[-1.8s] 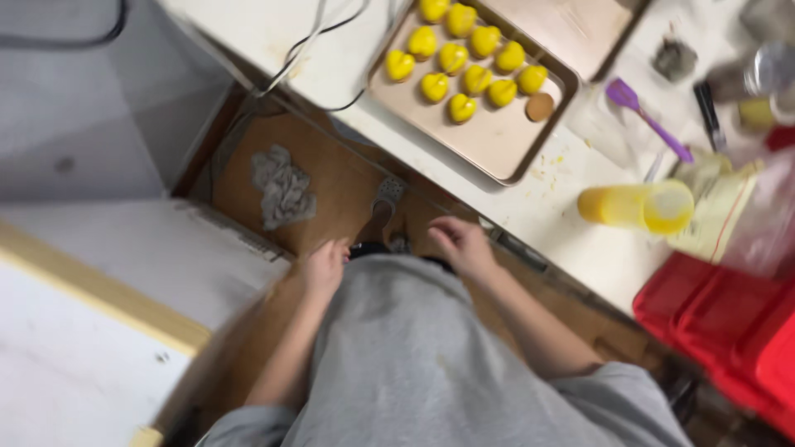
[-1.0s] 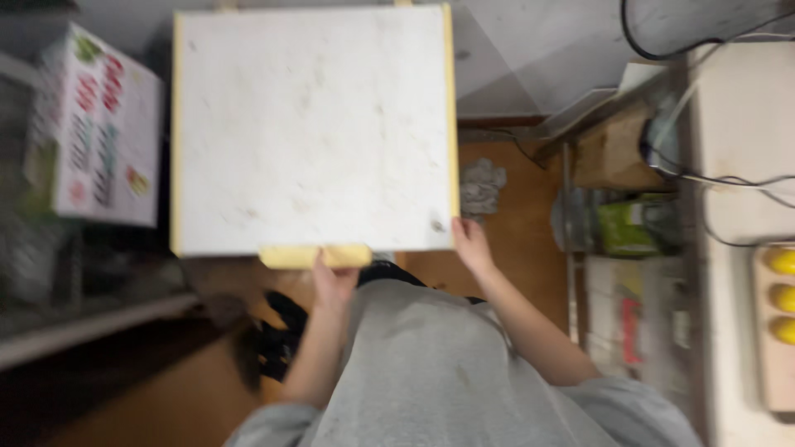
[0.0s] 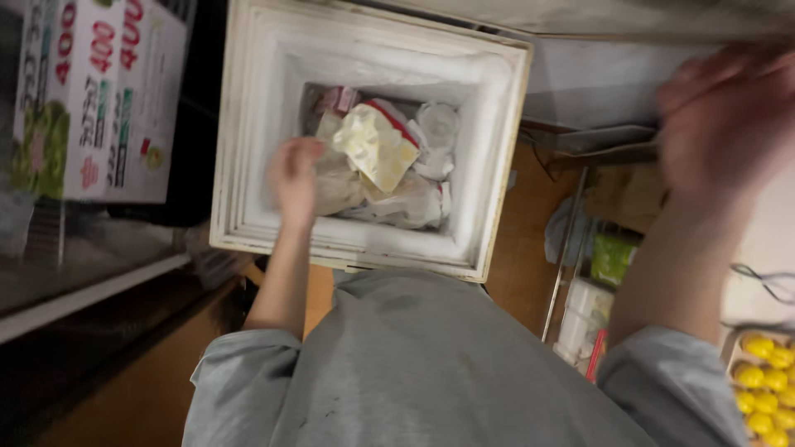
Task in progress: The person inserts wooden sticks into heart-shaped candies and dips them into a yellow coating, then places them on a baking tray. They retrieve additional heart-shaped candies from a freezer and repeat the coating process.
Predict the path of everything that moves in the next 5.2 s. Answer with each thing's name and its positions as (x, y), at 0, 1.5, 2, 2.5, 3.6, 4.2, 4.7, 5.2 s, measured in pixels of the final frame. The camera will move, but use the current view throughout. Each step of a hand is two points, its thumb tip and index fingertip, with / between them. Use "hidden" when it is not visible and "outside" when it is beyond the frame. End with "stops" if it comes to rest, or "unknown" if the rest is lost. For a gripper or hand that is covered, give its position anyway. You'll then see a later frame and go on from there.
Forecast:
white freezer lid: (596, 15) (190, 91) stops
white silicone mold: (375, 144) (407, 165) (407, 217) (410, 221) (631, 284) (701, 290) (603, 278) (486, 252)
left hand: (305, 146)/(312, 142) (384, 154)/(391, 163) (397, 192)/(396, 199) (373, 207)/(375, 205) (568, 205)/(566, 191) (613, 239)/(609, 226) (539, 230)/(531, 223) (483, 270)/(472, 247)
right hand: (775, 119)/(717, 101) (435, 183)/(433, 187) (433, 188)/(424, 202) (414, 227)/(414, 231) (768, 397)/(742, 366) outside (594, 263)/(583, 245) (491, 225)/(485, 240)

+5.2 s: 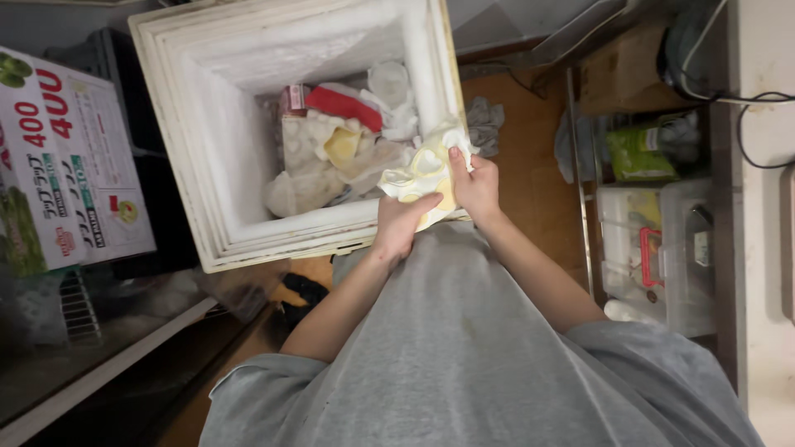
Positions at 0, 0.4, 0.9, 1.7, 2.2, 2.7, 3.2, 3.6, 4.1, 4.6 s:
white silicone mold: (425, 176) (384, 219) (379, 243) (355, 203) (384, 211) (369, 216) (377, 211) (437, 208) (386, 200) (398, 173)
cream heart candy: hidden hidden hidden (400, 235) (403, 246) (406, 245) (431, 230) (608, 246) outside hidden
left hand: (439, 199)/(431, 179) (424, 251)/(415, 231) (417, 274)/(409, 255) (383, 235)/(399, 235) (387, 226)/(399, 249) (383, 220)/(385, 244) (378, 215)/(383, 238) (427, 207)/(412, 216) (378, 217)/(365, 198) (365, 174)/(354, 167)
right hand: (453, 155)/(452, 172) (426, 188)/(426, 205) (411, 202)/(414, 215) (390, 260)/(404, 227) (394, 256)/(402, 237) (397, 251)/(401, 234) (434, 235)/(435, 218) (633, 270)/(636, 250) outside outside

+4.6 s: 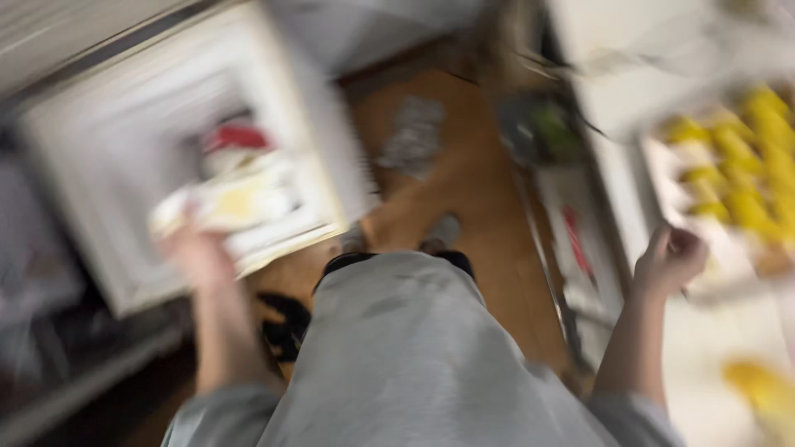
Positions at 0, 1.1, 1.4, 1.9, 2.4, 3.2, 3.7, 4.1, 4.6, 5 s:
white silicone mold: (230, 202) (230, 192) (231, 191) (233, 211) (236, 225) (233, 216) (256, 216) (272, 212) (243, 219) (218, 214)
cream heart candy: hidden (243, 212) (240, 211) (241, 231) (248, 245) (249, 248) (259, 258) (272, 283) (261, 259) (291, 260)
left hand: (189, 209)/(181, 205) (221, 186)/(226, 180) (221, 189)/(223, 184) (218, 206)/(224, 203) (231, 221)/(233, 218) (227, 216)/(236, 220) (249, 229)/(252, 225) (259, 233)/(261, 237) (235, 221)/(261, 227) (217, 219)/(225, 207)
right hand: (663, 219)/(666, 223) (250, 185)/(250, 190) (251, 182)/(253, 186) (248, 193)/(251, 201) (260, 210)/(241, 217) (248, 208)/(248, 207) (237, 230)/(245, 213) (240, 240)/(245, 223) (240, 234)/(242, 228) (287, 223)/(282, 240)

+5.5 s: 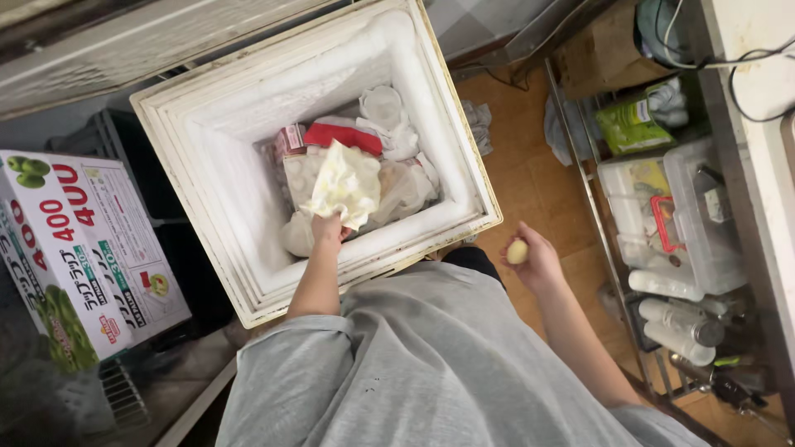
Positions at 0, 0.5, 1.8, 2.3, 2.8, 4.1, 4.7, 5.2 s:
white freezer lid: (124, 43) (124, 43) hidden hidden hidden (727, 256) (569, 115) outside
white silicone mold: (345, 184) (654, 272) outside hidden hidden hidden hidden hidden
cream heart candy: (517, 251) (724, 378) outside outside outside (712, 349) outside outside
left hand: (342, 202)/(338, 200) (654, 314)/(670, 311) outside unknown
right hand: (522, 222)/(516, 231) (720, 344)/(727, 326) outside outside outside (728, 348)/(727, 341) outside outside

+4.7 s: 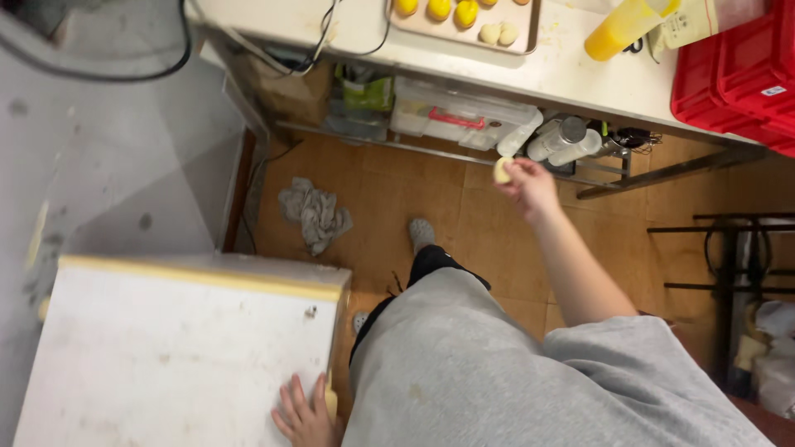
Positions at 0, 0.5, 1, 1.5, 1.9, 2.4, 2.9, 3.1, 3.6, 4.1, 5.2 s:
white freezer lid: (180, 366) (264, 204) hidden hidden hidden hidden hidden hidden hidden hidden hidden
cream heart candy: (503, 170) (517, 41) (540, 44) stops
wooden stick: hidden hidden outside outside outside outside outside outside outside (590, 21) (562, 30)
left hand: (342, 410)/(328, 378) (384, 185)/(355, 163) (434, 64)/(428, 47) (395, 7)/outside (394, 15)/outside (396, 10)/outside (408, 22)/(404, 7) (406, 13)/(403, 1) (540, 41)/(546, 45) (566, 64)/(572, 71) (555, 77)/(564, 77)
right hand: (509, 161)/(512, 159) (511, 50)/(519, 39) outside outside outside outside outside outside outside (644, 11)/(625, 40) (603, 18)/(591, 46)

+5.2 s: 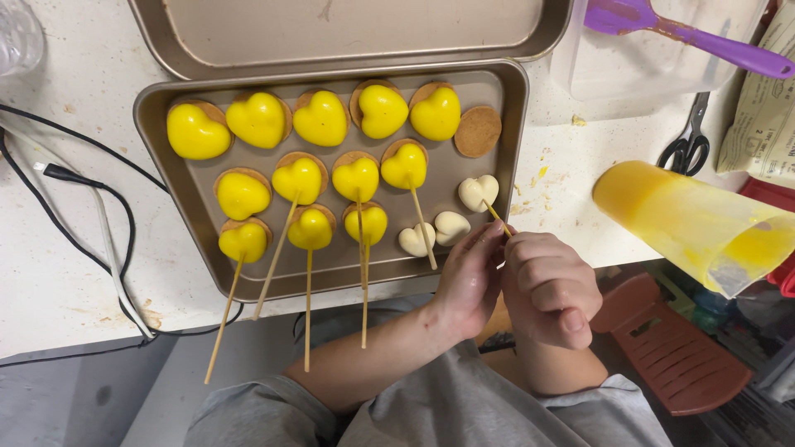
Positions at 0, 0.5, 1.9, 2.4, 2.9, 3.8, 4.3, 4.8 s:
cream heart candy: (478, 192) (478, 192) (645, 187) (679, 210) (779, 232) (675, 196) (655, 178) (743, 214)
wooden stick: (499, 220) (493, 218) (758, 246) outside outside outside (739, 237) outside
left hand: (495, 226)/(509, 234) (491, 220)/(505, 227) (454, 348)/(484, 334) (437, 341)/(472, 317) (457, 342)/(490, 318) (461, 340)/(490, 318) (453, 342)/(484, 317) (467, 341)/(498, 319)
right hand: (566, 315)/(543, 303) (551, 307)/(532, 297) (770, 251)/(768, 249) outside outside outside (737, 244)/(738, 238) outside

